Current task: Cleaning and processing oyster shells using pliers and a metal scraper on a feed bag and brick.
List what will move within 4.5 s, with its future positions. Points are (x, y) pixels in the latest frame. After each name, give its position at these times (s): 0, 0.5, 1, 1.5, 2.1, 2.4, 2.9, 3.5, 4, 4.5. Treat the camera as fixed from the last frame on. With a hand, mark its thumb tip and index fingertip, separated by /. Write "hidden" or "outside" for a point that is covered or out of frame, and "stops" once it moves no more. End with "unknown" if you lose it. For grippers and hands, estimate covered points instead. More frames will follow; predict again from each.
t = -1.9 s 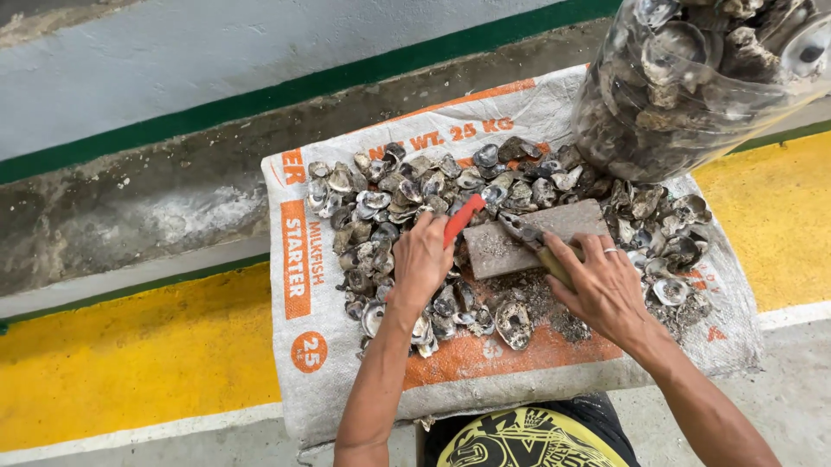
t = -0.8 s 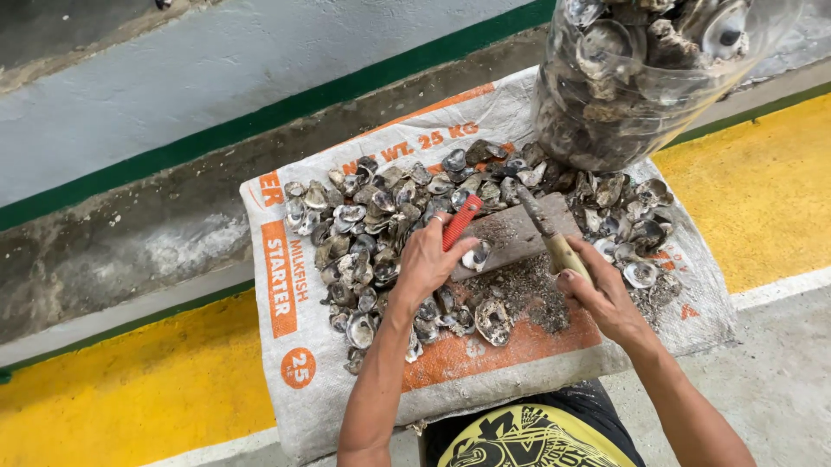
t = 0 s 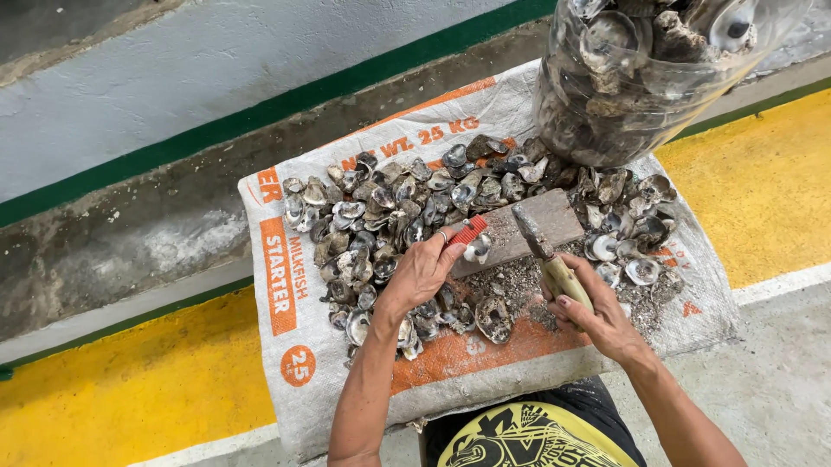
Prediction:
red ribbed tube tool: (456, 241) (457, 240) (456, 242) (459, 242) (457, 249) (457, 245) (454, 242) (458, 258) (429, 288) (432, 272)
pliers with olive-yellow handles: (551, 263) (539, 240) (509, 214) (506, 219) (509, 224) (504, 226) (518, 219) (519, 227) stops
small white oyster shell: (476, 248) (479, 242) (479, 242) (479, 242) (479, 242) (479, 242) (479, 242) (479, 242) (510, 240) (523, 226)
left hand: (462, 244)/(463, 234) (464, 243)/(456, 238) (465, 242)/(462, 228) (470, 243)/(458, 243) (469, 243)/(461, 233) (468, 243)/(458, 238) (459, 247)/(457, 234) (459, 261)/(463, 249) (431, 257)/(450, 266) (455, 277)/(438, 260)
right hand: (561, 301)/(552, 260) (546, 280)/(546, 226) (526, 259)/(509, 214) (517, 257)/(499, 219) (527, 254)/(509, 216) (521, 259)/(502, 221) (523, 258)/(515, 212) (495, 262)/(490, 246) (530, 238)/(523, 238) (542, 227)/(540, 226)

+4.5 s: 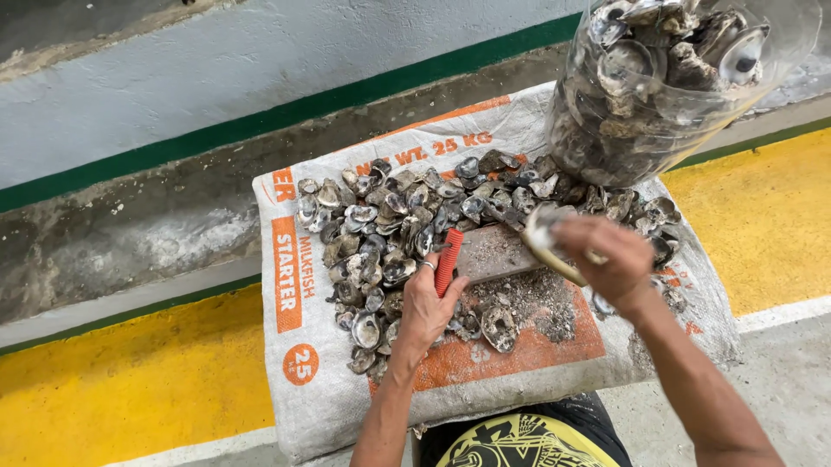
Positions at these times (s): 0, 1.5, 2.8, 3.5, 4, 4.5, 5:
red ribbed tube tool: (444, 272) (449, 293) (425, 247) (462, 266) stops
pliers with olive-yellow handles: (531, 237) (531, 237) (522, 236) (538, 238) (546, 267) (535, 266) (511, 259)
left hand: (466, 278)/(450, 262) (466, 304)/(450, 298) (436, 243)/(435, 246) (474, 268)/(454, 281) (479, 272)/(460, 281) stops
right hand: (556, 233)/(554, 231) (481, 277)/(455, 238) (542, 279)/(539, 220) (552, 280)/(557, 233) (551, 307)/(558, 254) (538, 306)/(535, 256) (534, 304)/(521, 254)

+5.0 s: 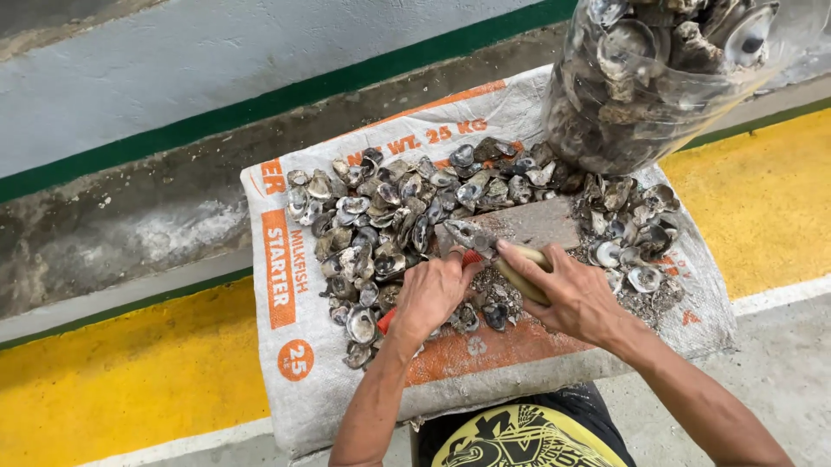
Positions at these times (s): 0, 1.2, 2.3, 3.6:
red ribbed tube tool: (454, 267) (438, 302) (456, 323) (431, 270)
pliers with olive-yellow handles: (505, 254) (532, 231) stops
large rough oyster shell: (477, 241) (477, 241) (486, 273) (490, 251)
left hand: (476, 266)/(454, 277) (431, 260)/(453, 290) (451, 277)/(472, 308) (442, 273)/(436, 264)
right hand: (529, 300)/(515, 250) (518, 281)/(531, 225) (483, 301)/(480, 239) (498, 249)/(489, 233)

